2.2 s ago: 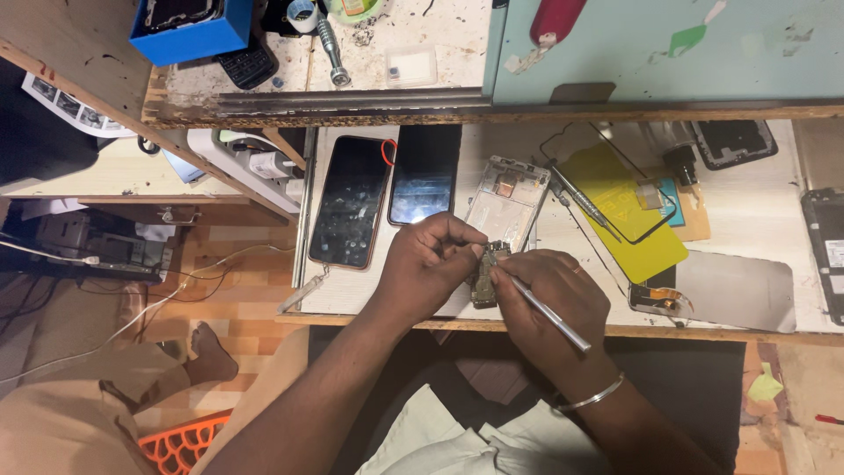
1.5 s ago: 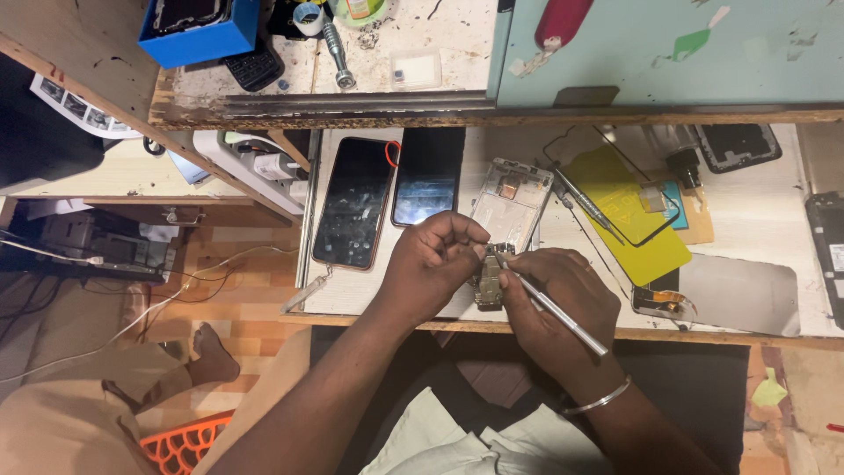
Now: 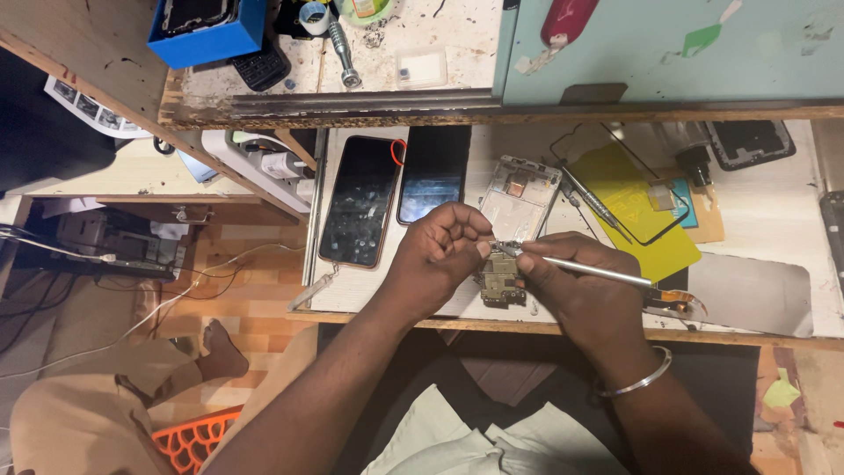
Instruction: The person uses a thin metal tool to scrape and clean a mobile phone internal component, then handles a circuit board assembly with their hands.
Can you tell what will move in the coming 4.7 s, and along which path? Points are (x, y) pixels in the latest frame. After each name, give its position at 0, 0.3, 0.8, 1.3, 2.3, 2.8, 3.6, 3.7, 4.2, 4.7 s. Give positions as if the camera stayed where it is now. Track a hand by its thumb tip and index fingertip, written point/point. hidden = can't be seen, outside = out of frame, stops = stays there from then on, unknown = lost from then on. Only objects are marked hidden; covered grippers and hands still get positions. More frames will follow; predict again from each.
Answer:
phone circuit board: (501, 276) (503, 276) (502, 276) (504, 268) (501, 260) (500, 260) (509, 259) stops
silver precision knife: (583, 268) (584, 266) (586, 265) (660, 259) hidden hidden hidden hidden (645, 239) (645, 239)
metal tweezers: hidden hidden hidden (537, 268) (537, 268) (575, 250) (656, 214) (601, 228) (593, 264) (594, 263)
left hand: (485, 248)/(488, 231) (486, 249)/(489, 233) (488, 249)/(490, 236) (483, 242)/(482, 223) (478, 236)/(473, 215) (478, 235)/(474, 216) (488, 248)/(479, 224) (494, 258)/(481, 225) (498, 258)/(490, 240) (495, 255)/(490, 237)
right hand: (522, 262)/(526, 251) (524, 261)/(526, 253) (525, 265)/(525, 253) (593, 236)/(584, 235) (569, 263)/(536, 242) (585, 272)/(547, 260) (615, 231)/(640, 207) (568, 239)/(593, 218) (554, 256)/(584, 243) (550, 255)/(562, 243)

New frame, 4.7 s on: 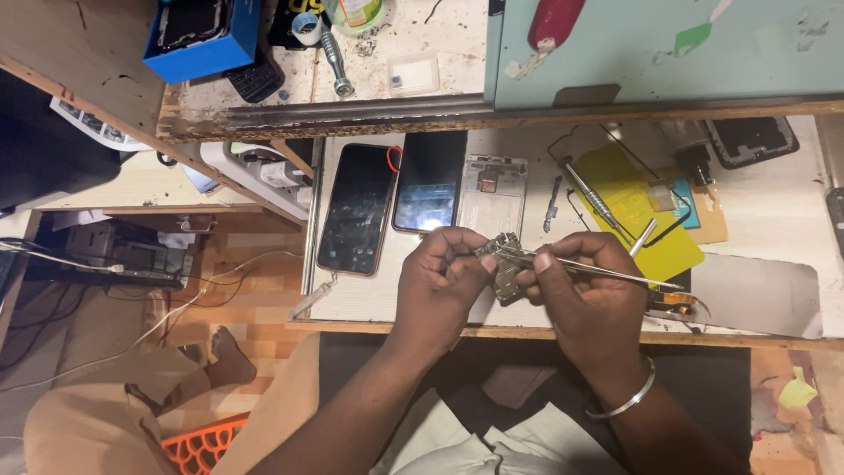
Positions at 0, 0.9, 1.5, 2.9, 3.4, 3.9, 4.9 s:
metal tweezers: (589, 268) (586, 281) (586, 281) (583, 295) (582, 295) (583, 291) (582, 308)
left hand: (490, 262)/(485, 244) (490, 261)/(487, 247) (490, 259)/(490, 246) (490, 261)/(491, 249) (491, 261)/(492, 248) (490, 261)/(493, 250) (492, 272)/(493, 260)
right hand: (544, 261)/(557, 249) (537, 269)/(545, 255) (535, 268)/(541, 255) (516, 273)/(524, 265) (514, 273)/(523, 261) (513, 274)/(525, 261) (511, 289)/(519, 276)

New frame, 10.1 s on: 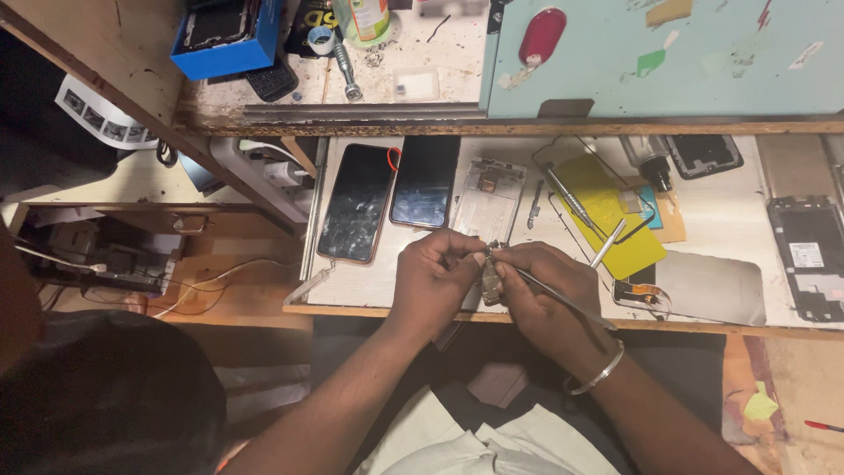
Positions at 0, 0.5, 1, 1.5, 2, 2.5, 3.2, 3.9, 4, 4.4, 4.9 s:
left hand: (480, 258)/(483, 251) (481, 257)/(482, 248) (475, 249)/(479, 236) (473, 250)/(476, 239) (476, 253)/(477, 236) (478, 251)/(479, 234) (478, 253)/(479, 235) (482, 257)/(481, 230) (480, 256)/(481, 230) (480, 259)/(481, 234) (478, 261)/(483, 238)
right hand: (499, 267)/(497, 253) (508, 265)/(504, 253) (512, 268)/(517, 247) (508, 270)/(511, 250) (504, 270)/(509, 252) (507, 267)/(509, 249) (506, 259)/(513, 258) (508, 262)/(507, 264) stops

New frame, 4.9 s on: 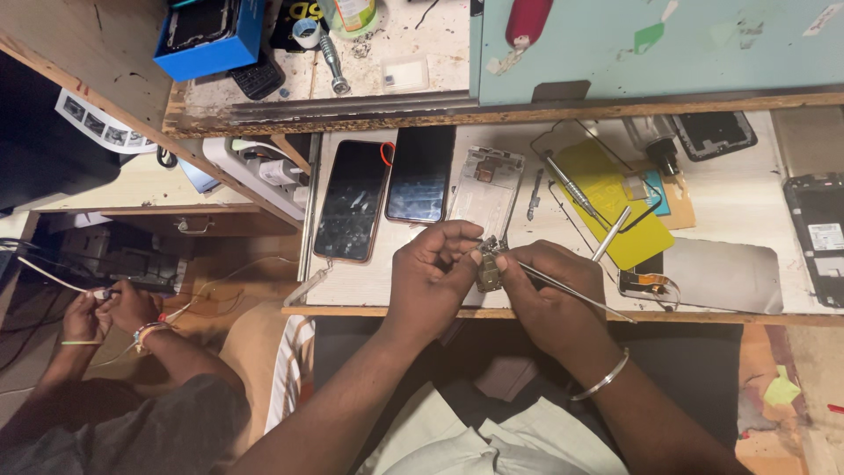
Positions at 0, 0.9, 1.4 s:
metal tweezers: (570, 290) (577, 308) (556, 313)
left hand: (476, 256)/(480, 233) (473, 251)/(465, 217) (474, 254)/(467, 215)
right hand: (499, 262)/(502, 262) (521, 254)/(523, 237) (509, 265)/(522, 248)

